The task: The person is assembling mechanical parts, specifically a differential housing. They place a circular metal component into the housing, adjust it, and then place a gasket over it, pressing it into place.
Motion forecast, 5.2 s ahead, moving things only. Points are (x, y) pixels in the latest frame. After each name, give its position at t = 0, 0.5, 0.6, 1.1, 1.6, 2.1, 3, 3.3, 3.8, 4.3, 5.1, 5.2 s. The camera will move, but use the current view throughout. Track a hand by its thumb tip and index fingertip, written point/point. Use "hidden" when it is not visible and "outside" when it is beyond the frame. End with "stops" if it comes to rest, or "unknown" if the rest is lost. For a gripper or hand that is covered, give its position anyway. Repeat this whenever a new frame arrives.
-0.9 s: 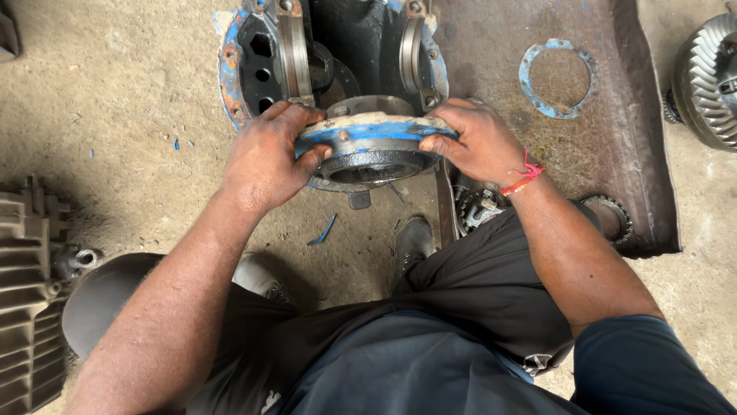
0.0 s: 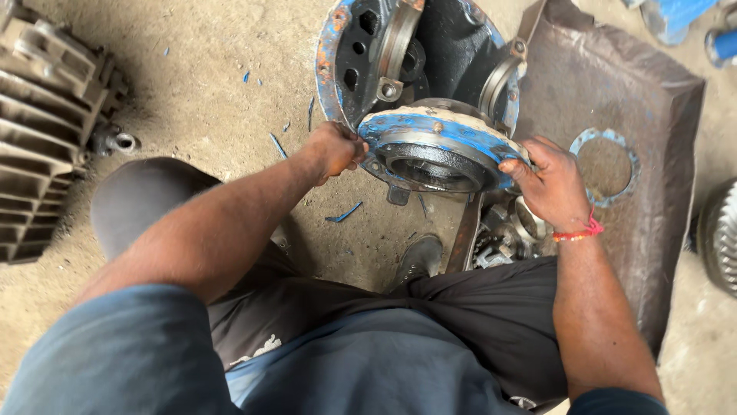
left hand: (365, 148)/(363, 154) (361, 145)/(359, 148) (362, 143)/(362, 149) (366, 161)/(359, 163) (370, 143)/(367, 151) (371, 147)/(364, 150) (368, 149)/(366, 152) (370, 146)/(371, 155) (373, 147)/(367, 153) (369, 144)/(358, 149) (347, 149)/(334, 138) (339, 149)/(328, 134)

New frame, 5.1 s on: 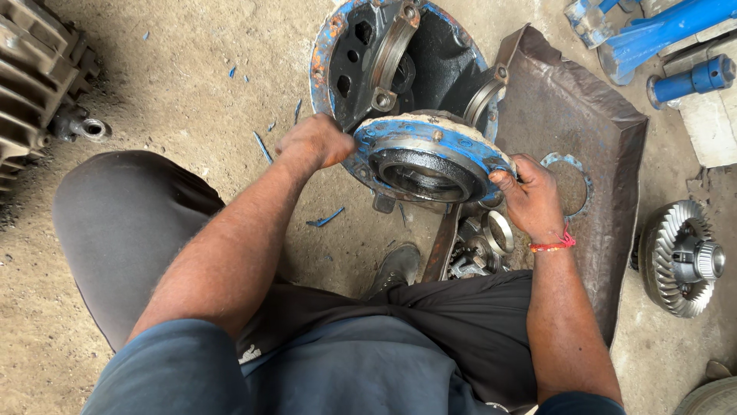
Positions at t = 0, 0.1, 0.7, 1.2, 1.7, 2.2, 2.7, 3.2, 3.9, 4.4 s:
round metal bearing housing with blue flange: (431, 158) (430, 159) (433, 156) (432, 155) (429, 151) (431, 152) (438, 154) (440, 161) (455, 161) (450, 161)
left hand: (346, 149)/(332, 137) (339, 148)/(326, 132) (376, 174)/(361, 166) (369, 165)/(362, 161) (363, 165)/(358, 165) (358, 162)/(354, 165) (325, 139)/(318, 149) (352, 111)/(345, 119) (396, 136)/(409, 115) (393, 142)/(405, 115)
right hand: (488, 175)/(497, 172) (489, 175)/(498, 171) (494, 173)/(503, 170) (495, 171)/(503, 168) (490, 177)/(497, 163) (490, 176)/(496, 160) (494, 177)/(498, 161) (488, 181)/(497, 168) (505, 190)/(507, 176) (501, 193)/(505, 176)

